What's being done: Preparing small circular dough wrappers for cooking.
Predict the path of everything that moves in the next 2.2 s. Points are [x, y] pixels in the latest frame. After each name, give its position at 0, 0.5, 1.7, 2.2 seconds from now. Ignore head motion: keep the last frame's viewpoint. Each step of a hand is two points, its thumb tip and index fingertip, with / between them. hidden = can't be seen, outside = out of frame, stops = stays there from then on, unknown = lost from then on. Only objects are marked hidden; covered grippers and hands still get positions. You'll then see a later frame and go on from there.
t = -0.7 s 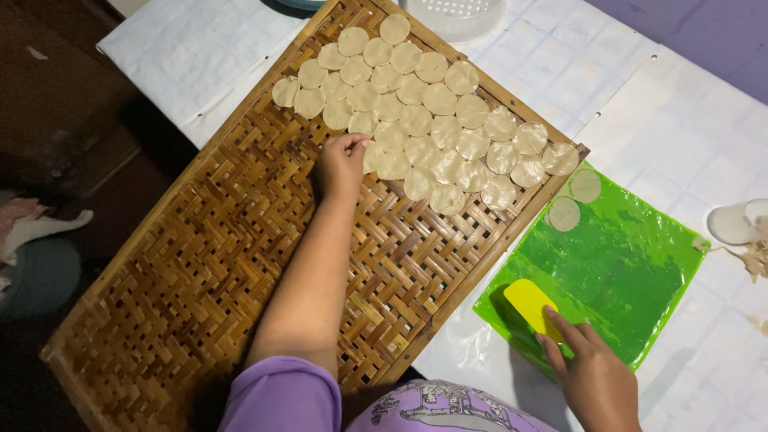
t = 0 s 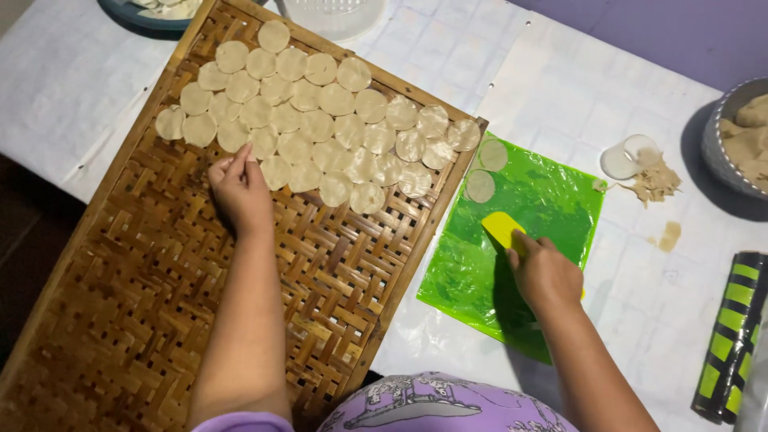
yellow plastic scraper: [506, 232] [503, 216] [467, 266] [475, 274]
round dough wrapper: [480, 186] [480, 186] [429, 247] [254, 185]
left hand: [253, 164]/[251, 147] [362, 230]/[367, 214] [418, 243]/[417, 240] [259, 196]/[256, 191]
right hand: [510, 257]/[516, 239] [507, 239]/[511, 222] [482, 296]/[482, 271] [486, 300]/[489, 275]

